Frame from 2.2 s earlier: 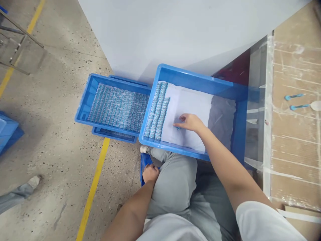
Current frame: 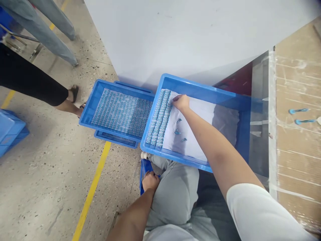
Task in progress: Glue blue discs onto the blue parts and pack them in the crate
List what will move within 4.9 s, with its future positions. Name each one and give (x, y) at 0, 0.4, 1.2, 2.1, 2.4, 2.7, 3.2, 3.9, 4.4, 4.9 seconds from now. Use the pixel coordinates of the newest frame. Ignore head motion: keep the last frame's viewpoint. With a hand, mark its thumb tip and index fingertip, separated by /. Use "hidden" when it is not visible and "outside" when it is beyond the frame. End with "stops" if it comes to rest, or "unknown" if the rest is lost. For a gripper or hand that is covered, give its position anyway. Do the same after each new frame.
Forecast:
small blue part: (179, 120) (179, 120) (180, 107) (172, 101) hidden hidden hidden hidden hidden hidden
small blue part: (177, 131) (177, 131) (177, 131) (177, 131) (177, 131) (177, 131) (175, 127) (182, 103) (178, 102) (176, 99)
right hand: (174, 103)/(173, 101) (176, 103)/(177, 102) (183, 107)/(183, 107) (173, 101)/(174, 101) (179, 99)/(179, 104) (176, 129)/(180, 126) (175, 130)/(175, 128) (182, 106)/(181, 103) (180, 102)/(181, 101) (180, 100)/(180, 99)

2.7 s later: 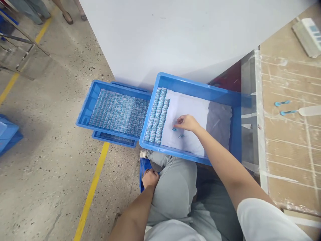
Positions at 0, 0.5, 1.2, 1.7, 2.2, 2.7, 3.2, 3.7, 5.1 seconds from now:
small blue part: (174, 129) (172, 125) (178, 101) (175, 100) (173, 98) (171, 97) (170, 96) (169, 97) hidden
right hand: (173, 126)/(177, 123) (173, 127)/(173, 126) (178, 104)/(177, 101) (176, 100)/(177, 99) (176, 98)/(176, 97) (171, 98)/(173, 97) (170, 98)/(172, 96) (170, 98)/(172, 97) (172, 124)/(177, 123)

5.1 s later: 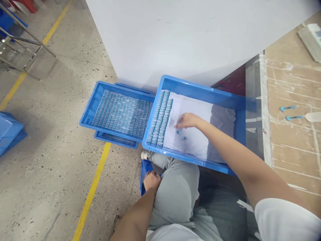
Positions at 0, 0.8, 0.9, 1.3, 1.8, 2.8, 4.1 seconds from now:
small blue part: (179, 132) (181, 124) (184, 123) (184, 122) (183, 120) (177, 121) (174, 99)
right hand: (175, 126)/(180, 125) (183, 125)/(180, 123) (185, 125)/(183, 122) (182, 123)/(184, 122) (186, 123)/(182, 118) (178, 122)/(179, 122) (175, 98)/(176, 98)

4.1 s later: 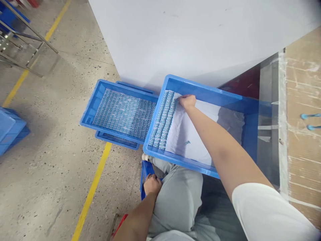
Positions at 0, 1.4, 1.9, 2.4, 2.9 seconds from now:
small blue part: (188, 143) (188, 143) (188, 143) (187, 143) (189, 118)
right hand: (179, 99)/(180, 99) (176, 99)/(179, 101) (187, 113)/(187, 115) (189, 145)/(189, 141) (188, 119)/(191, 118)

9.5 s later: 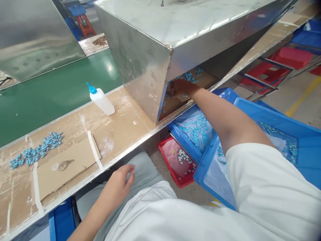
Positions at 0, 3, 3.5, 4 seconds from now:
right hand: (172, 98)/(171, 91) (174, 93)/(176, 91) (170, 97)/(171, 93) (159, 103)/(162, 99)

